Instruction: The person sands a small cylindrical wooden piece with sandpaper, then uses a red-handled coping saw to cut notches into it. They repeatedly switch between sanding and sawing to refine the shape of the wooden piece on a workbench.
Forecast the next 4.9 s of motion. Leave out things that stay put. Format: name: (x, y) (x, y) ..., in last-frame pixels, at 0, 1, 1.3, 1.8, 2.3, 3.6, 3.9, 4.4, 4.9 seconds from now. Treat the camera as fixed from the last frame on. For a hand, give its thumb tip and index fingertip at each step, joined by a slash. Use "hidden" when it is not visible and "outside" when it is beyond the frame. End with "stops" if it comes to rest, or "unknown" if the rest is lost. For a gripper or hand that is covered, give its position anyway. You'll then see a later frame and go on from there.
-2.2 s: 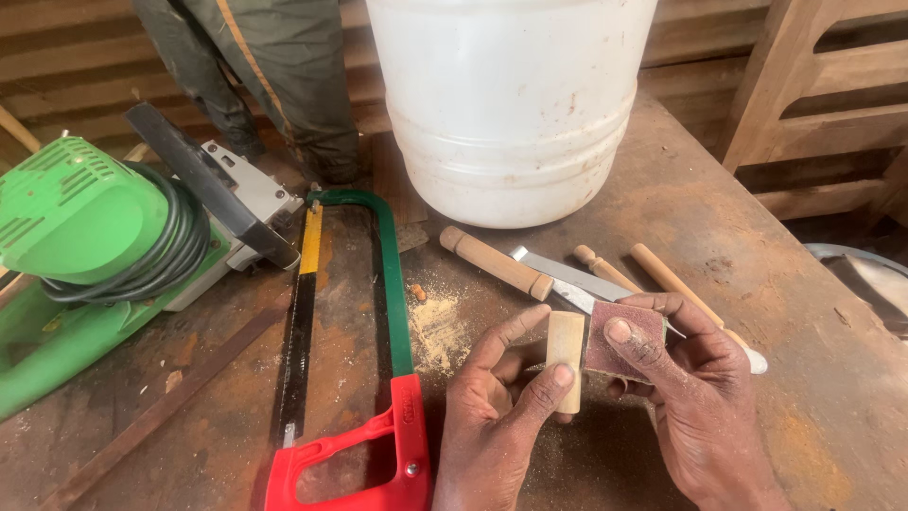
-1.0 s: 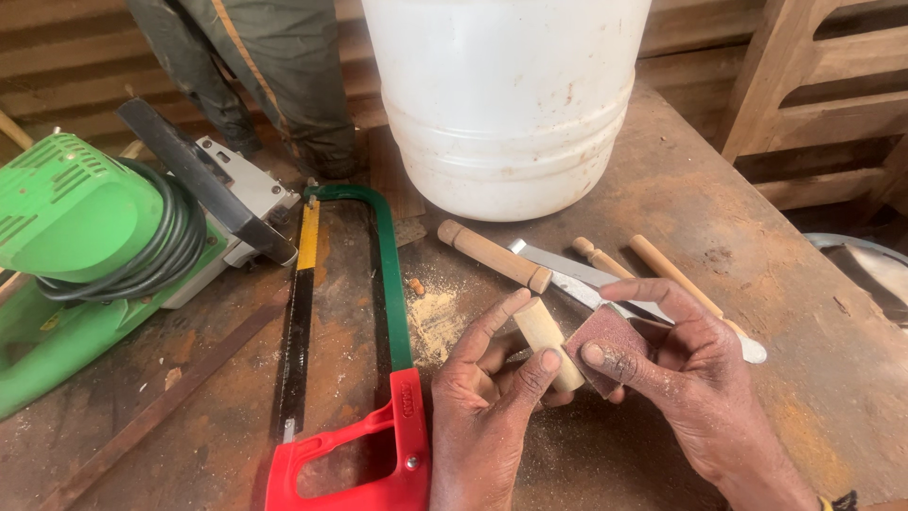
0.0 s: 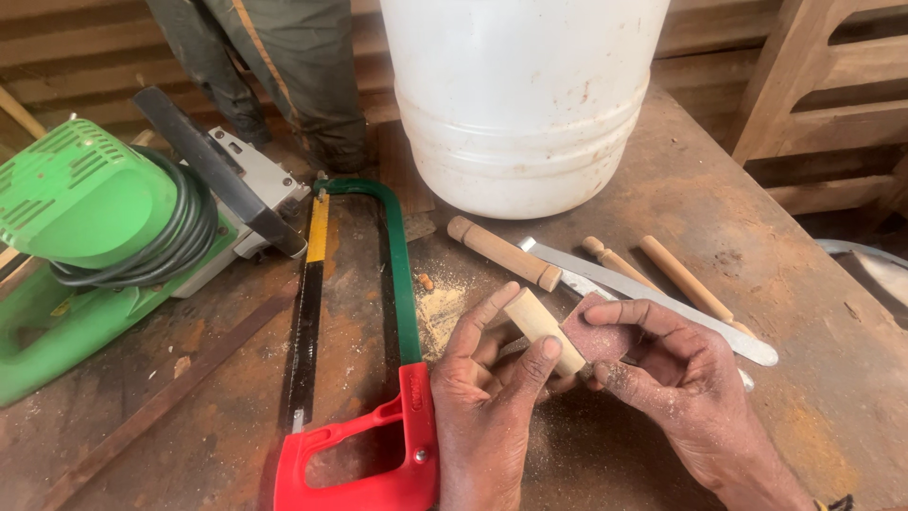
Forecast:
small pale wooden cylinder: (545, 332) (550, 333) (554, 334) (588, 362) (587, 356) (582, 356) (573, 355) (562, 345) (534, 341)
reddish sandpaper piece: (599, 332) (603, 333) (606, 332) (619, 319) (616, 320) (611, 323) (609, 321) (634, 309) (584, 355)
left hand: (552, 344)/(516, 281) (558, 347)/(523, 288) (565, 348)/(528, 288) (600, 368)/(570, 307) (590, 365)/(569, 303) (587, 362)/(563, 303) (577, 363)/(547, 296) (572, 361)/(555, 338) (542, 357)/(524, 324)
right hand: (601, 372)/(595, 316) (606, 371)/(598, 317) (606, 368)/(599, 319) (625, 348)/(621, 300) (622, 349)/(618, 299) (624, 350)/(613, 304) (623, 350)/(612, 305) (635, 326)/(644, 277) (600, 373)/(593, 349)

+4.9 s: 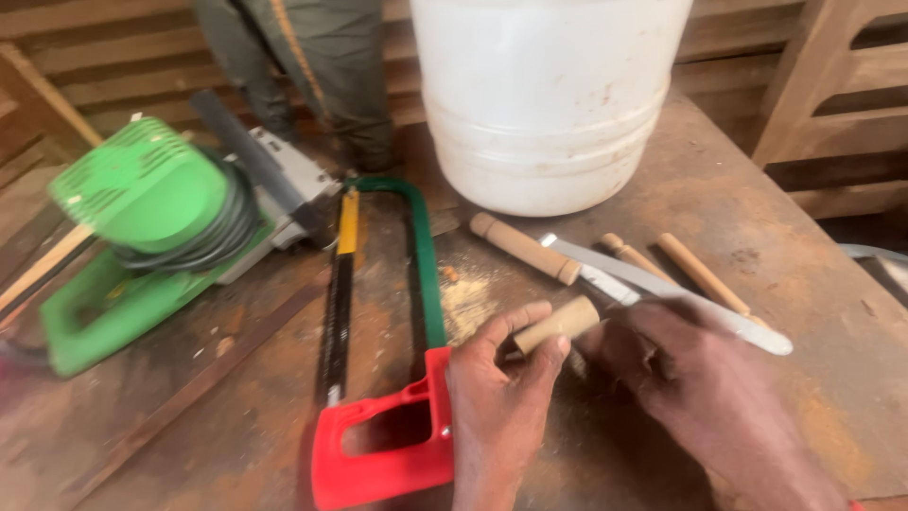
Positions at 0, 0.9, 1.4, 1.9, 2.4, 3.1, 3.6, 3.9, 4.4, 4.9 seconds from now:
small pale wooden cylinder: (556, 326) (381, 376) (430, 403) (474, 379) stops
reddish sandpaper piece: (603, 345) (605, 374) (607, 398) (607, 398) (607, 398) (607, 398) (607, 398) (607, 398) (607, 398) hidden
green hacksaw with red handle: (431, 326) (506, 299) (608, 285) (564, 396) (526, 407) (521, 407) (518, 404) (521, 407) (512, 434) (487, 396)
left hand: (564, 341)/(547, 311) (385, 392)/(366, 358) (443, 415)/(431, 373) (469, 387)/(469, 371) (465, 388)/(463, 375) (469, 381)/(468, 368) (467, 382)/(466, 364) stops
right hand: (618, 361)/(611, 339) (535, 352)/(540, 355) (760, 440)/(743, 344) outside/(700, 480) outside/(639, 485) outside/(630, 473) outside/(623, 474) outside/(613, 465) outside/(616, 490) outside/(579, 442)

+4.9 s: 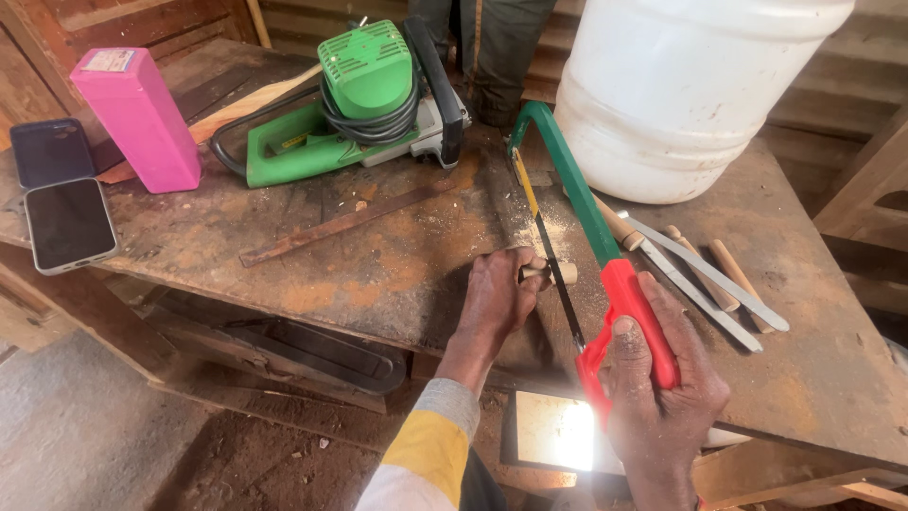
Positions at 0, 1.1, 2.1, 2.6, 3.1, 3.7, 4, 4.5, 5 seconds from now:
small pale wooden cylinder: (549, 273) (550, 268) (545, 249) (546, 239) (538, 227) (602, 203) (595, 225) (620, 239) (619, 268)
reddish sandpaper piece: hidden hidden hidden hidden hidden (659, 267) (643, 260) (669, 223) (650, 228)
green hacksaw with red handle: (600, 241) (607, 243) (639, 190) (603, 207) (568, 221) stops
left hand: (541, 278)/(540, 264) (546, 275)/(534, 252) (546, 263)/(541, 237) (550, 253)/(543, 227) (545, 239)/(538, 218) (602, 200)/(590, 158) (600, 223)/(573, 181) (616, 237)/(615, 211) (633, 236)/(632, 247)
right hand: (623, 324)/(649, 285) (632, 327)/(660, 284) (692, 245)/(679, 233) (644, 254)/(631, 255) (615, 263)/(618, 256) (643, 268)/(647, 263) (636, 257)/(643, 237) (677, 236)/(675, 212) (661, 231)/(642, 230)

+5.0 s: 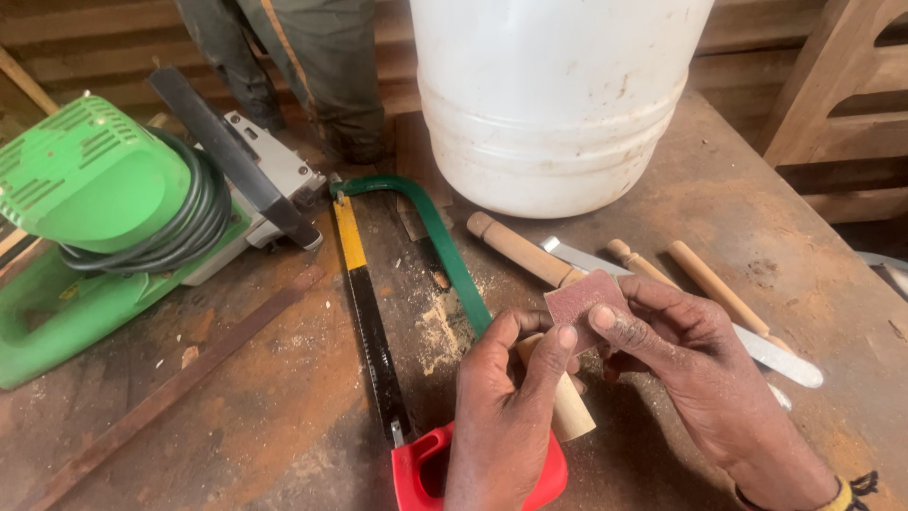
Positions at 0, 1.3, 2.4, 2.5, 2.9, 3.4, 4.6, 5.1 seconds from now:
small pale wooden cylinder: (559, 392) (515, 363) (503, 363) (504, 362) (513, 360) (527, 323) (546, 326) (540, 326)
reddish sandpaper piece: (587, 309) (588, 301) (573, 323) (578, 327) (595, 309) (619, 283) (599, 300) (592, 303)
left hand: (566, 334)/(570, 344) (562, 331)/(559, 338) (544, 338)/(546, 337) (547, 335)/(551, 336) (498, 333)/(499, 292) (513, 329)/(488, 272) (549, 333)/(520, 267) (540, 329)/(514, 268)
right hand: (604, 313)/(578, 305) (595, 317)/(577, 288) (586, 343)/(566, 331) (577, 345)/(560, 329) (587, 334)/(567, 319) (617, 300)/(595, 294) (598, 321)/(581, 318) (592, 324)/(574, 318)

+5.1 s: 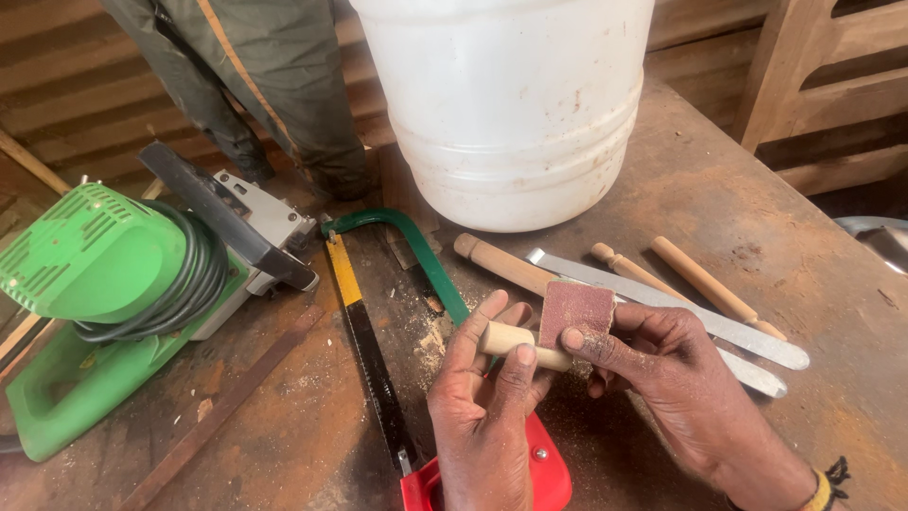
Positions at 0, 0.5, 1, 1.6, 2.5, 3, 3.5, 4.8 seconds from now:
small pale wooden cylinder: (526, 346) (517, 350) (505, 350) (516, 348) (531, 356) (524, 351) (526, 353) (411, 355)
reddish sandpaper piece: (576, 317) (568, 324) (556, 318) (571, 314) (588, 301) (580, 308) (580, 307) (575, 353)
left hand: (525, 350)/(497, 292) (539, 349)/(499, 294) (525, 350)/(488, 298) (528, 349)/(488, 305) (540, 377)/(528, 332) (533, 369)/(513, 312) (530, 362)/(514, 316) (408, 368)/(401, 344)
right hand: (577, 337)/(561, 333) (567, 347)/(547, 341) (574, 361)/(556, 311) (580, 353)/(568, 305) (595, 343)/(588, 282) (584, 351)/(577, 295) (586, 351)/(579, 296) (568, 402)/(586, 366)

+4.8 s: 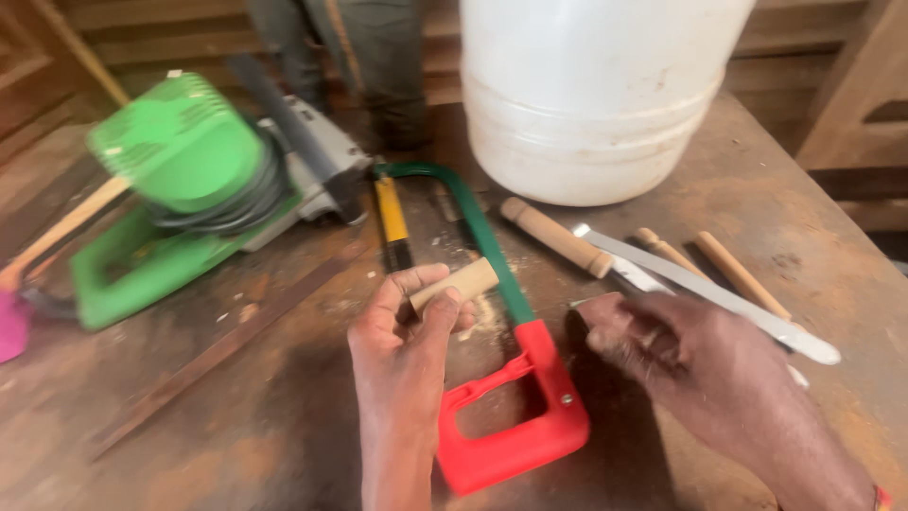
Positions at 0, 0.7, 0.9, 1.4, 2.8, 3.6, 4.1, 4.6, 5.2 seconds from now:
small pale wooden cylinder: (454, 285) (454, 338) (469, 357) (474, 337) (472, 312) stops
reddish sandpaper piece: (602, 314) (583, 355) (576, 372) (548, 435) (548, 435) (548, 435) (548, 435) (548, 435) hidden
green hacksaw with red handle: (515, 301) (605, 290) (608, 287) outside outside outside outside outside (474, 459)
left hand: (451, 295)/(445, 275) (452, 355)/(440, 326) (470, 367)/(463, 339) (468, 352)/(468, 329) (457, 316)/(464, 298) (459, 318)/(467, 298) (462, 318)/(469, 296) (460, 318)/(466, 299) (458, 324)/(463, 296)
right hand: (591, 353)/(610, 326) (670, 336)/(656, 327) (701, 306)/(673, 277) outside/(774, 411) outside/(684, 501) outside/(655, 472) outside/(648, 458) outside/(650, 463) (583, 491)/(607, 393)

